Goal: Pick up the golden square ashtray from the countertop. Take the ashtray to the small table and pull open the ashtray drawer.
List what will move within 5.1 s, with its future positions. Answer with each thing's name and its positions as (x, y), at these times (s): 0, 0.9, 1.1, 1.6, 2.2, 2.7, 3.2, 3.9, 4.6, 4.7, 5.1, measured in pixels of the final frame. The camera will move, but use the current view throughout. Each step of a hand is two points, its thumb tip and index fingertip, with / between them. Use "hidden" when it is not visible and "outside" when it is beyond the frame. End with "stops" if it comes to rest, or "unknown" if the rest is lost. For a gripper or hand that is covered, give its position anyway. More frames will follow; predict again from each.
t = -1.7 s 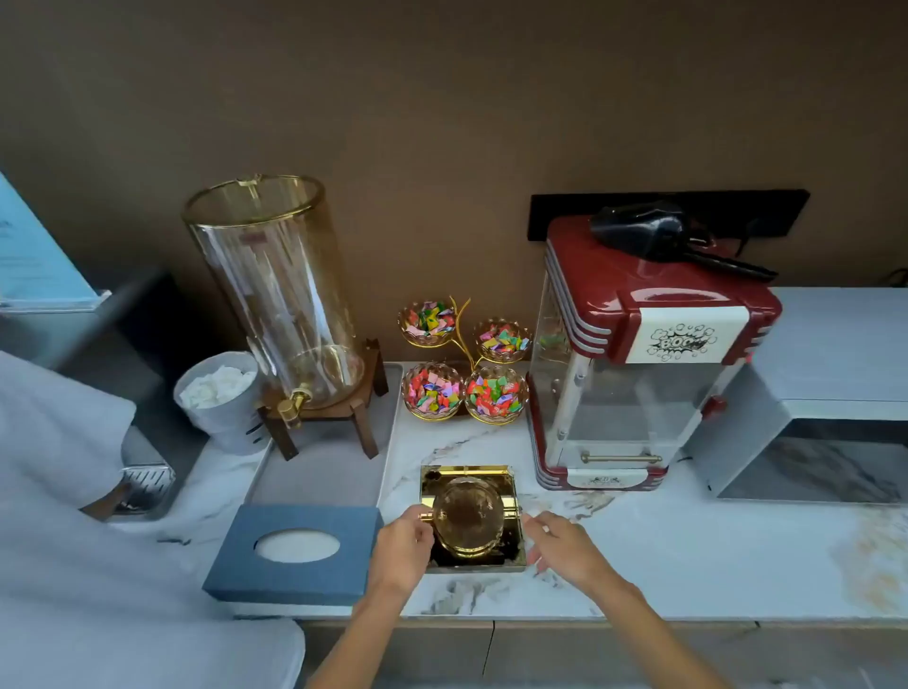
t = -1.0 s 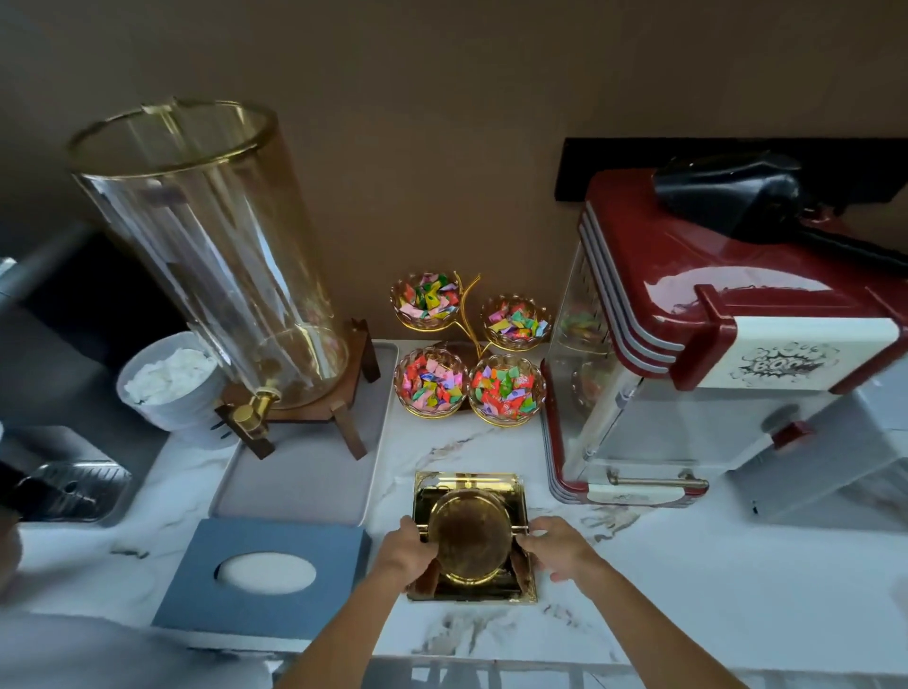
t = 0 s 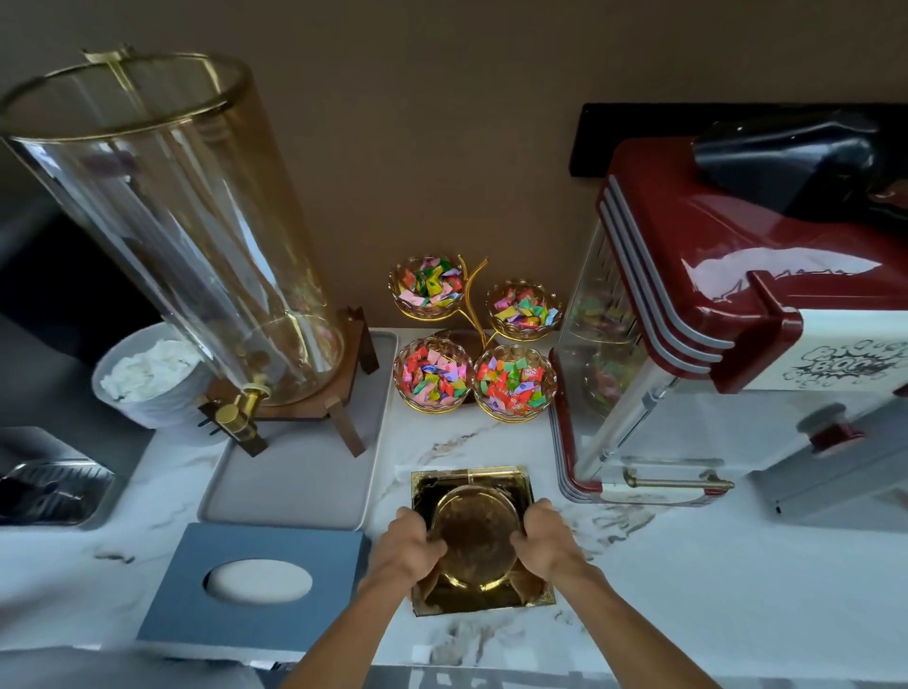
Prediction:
golden square ashtray: (477, 538) (507, 584) (536, 617) outside hidden hidden hidden hidden hidden hidden hidden
left hand: (443, 539)/(424, 528) (458, 578)/(427, 513) (477, 603)/(454, 526) outside unknown
right hand: (516, 528)/(526, 516) (558, 583)/(570, 525) (600, 622)/(600, 557) outside unknown

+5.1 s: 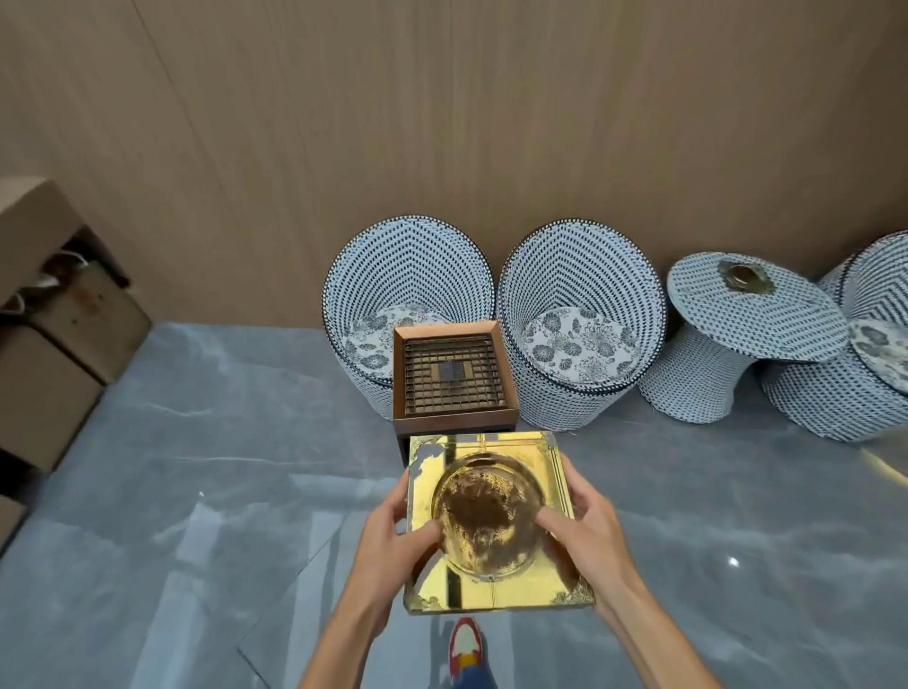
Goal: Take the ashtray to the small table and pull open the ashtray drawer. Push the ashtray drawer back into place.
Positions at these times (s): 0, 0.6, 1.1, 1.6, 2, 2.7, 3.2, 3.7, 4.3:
golden square ashtray: (491, 520) (477, 458) (464, 488) (463, 469) stops
left hand: (441, 531)/(442, 472) (448, 467)/(434, 424) (436, 498)/(428, 471) (439, 465)/(435, 462) (441, 456)/(436, 458) (439, 453)/(432, 453) stops
right hand: (536, 525)/(552, 451) (506, 463)/(513, 410) (490, 487)/(495, 451) (483, 464)/(479, 456) (479, 455)/(482, 454) stops

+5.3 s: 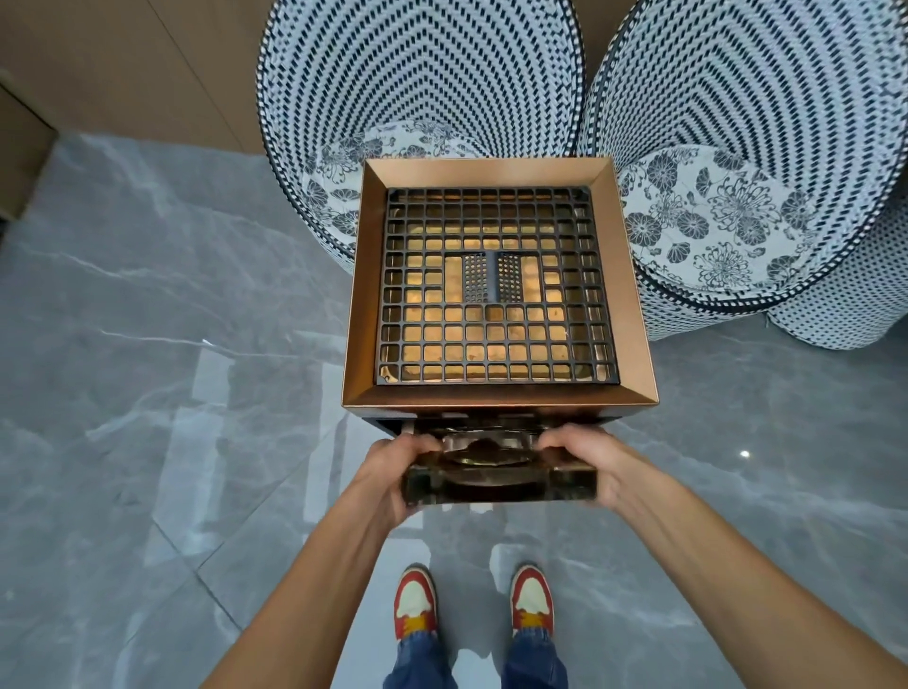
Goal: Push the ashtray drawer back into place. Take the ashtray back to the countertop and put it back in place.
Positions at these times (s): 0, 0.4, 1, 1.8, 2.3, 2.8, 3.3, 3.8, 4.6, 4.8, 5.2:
golden square ashtray: (494, 460) (497, 465) (497, 486) (513, 629) (582, 668) hidden hidden hidden hidden hidden hidden
left hand: (443, 452)/(439, 449) (447, 442)/(438, 430) (449, 471)/(427, 459) (436, 654)/(403, 569) outside/(167, 502) unknown
right hand: (534, 449)/(535, 447) (534, 440)/(539, 433) (539, 477)/(543, 467) (578, 620)/(589, 559) (798, 639)/(826, 444) unknown

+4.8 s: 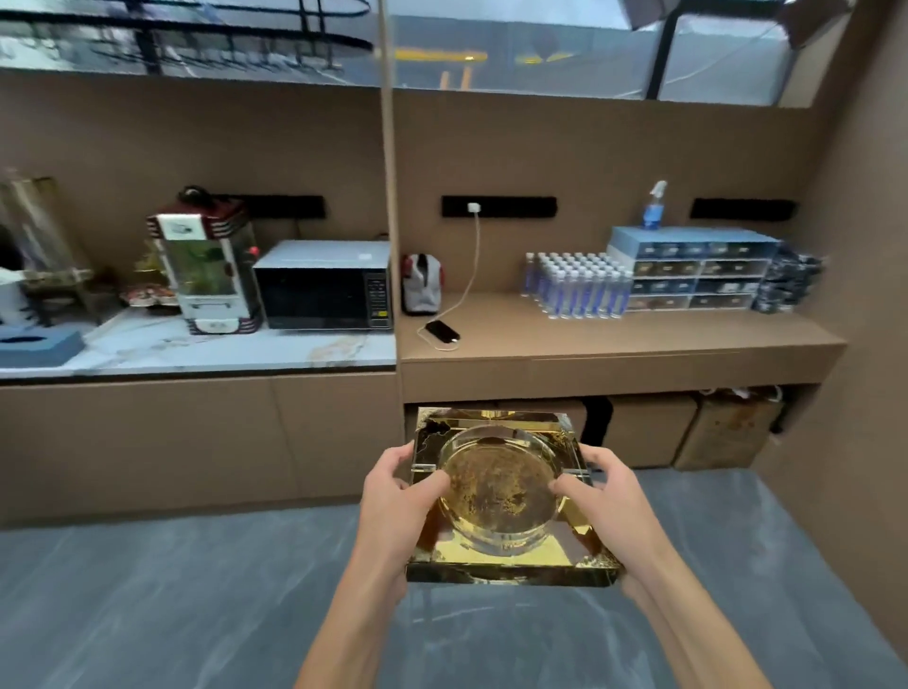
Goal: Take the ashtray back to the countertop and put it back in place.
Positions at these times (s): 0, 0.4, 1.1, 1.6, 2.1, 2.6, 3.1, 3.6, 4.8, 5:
golden square ashtray: (502, 493) (396, 419) (238, 367) (172, 335) (171, 320) (178, 311) (176, 310) (184, 324) (199, 338) (202, 338)
left hand: (447, 482)/(422, 443) (349, 424)/(327, 401) (197, 368)/(177, 360) (135, 336)/(119, 328) (140, 330)/(144, 316) (154, 314)/(147, 312) (153, 313)/(147, 310) (166, 325)/(158, 318) (180, 339)/(177, 339) (182, 338)/(180, 338)
right hand: (549, 481)/(558, 450) (434, 410)/(438, 385) (274, 360)/(285, 342) (201, 328)/(219, 315) (197, 316)/(197, 312) (203, 310)/(210, 308) (203, 313)/(207, 309) (208, 326)/(217, 325) (218, 339)/(225, 336) (221, 341)/(232, 340)

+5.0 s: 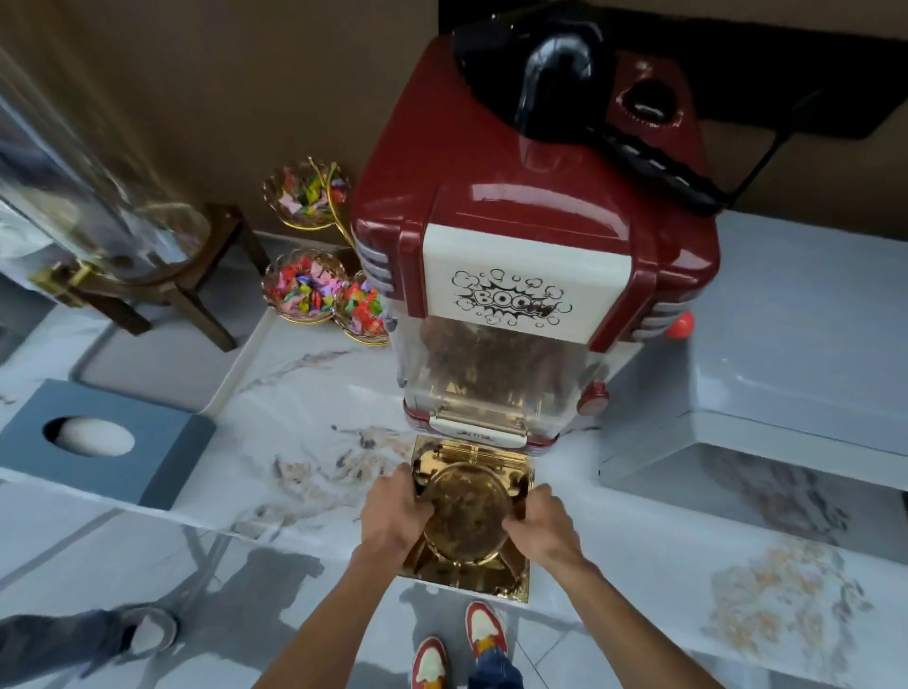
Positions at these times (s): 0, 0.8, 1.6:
left hand: (420, 504)/(412, 491) (415, 496)/(408, 485) (393, 498)/(388, 483)

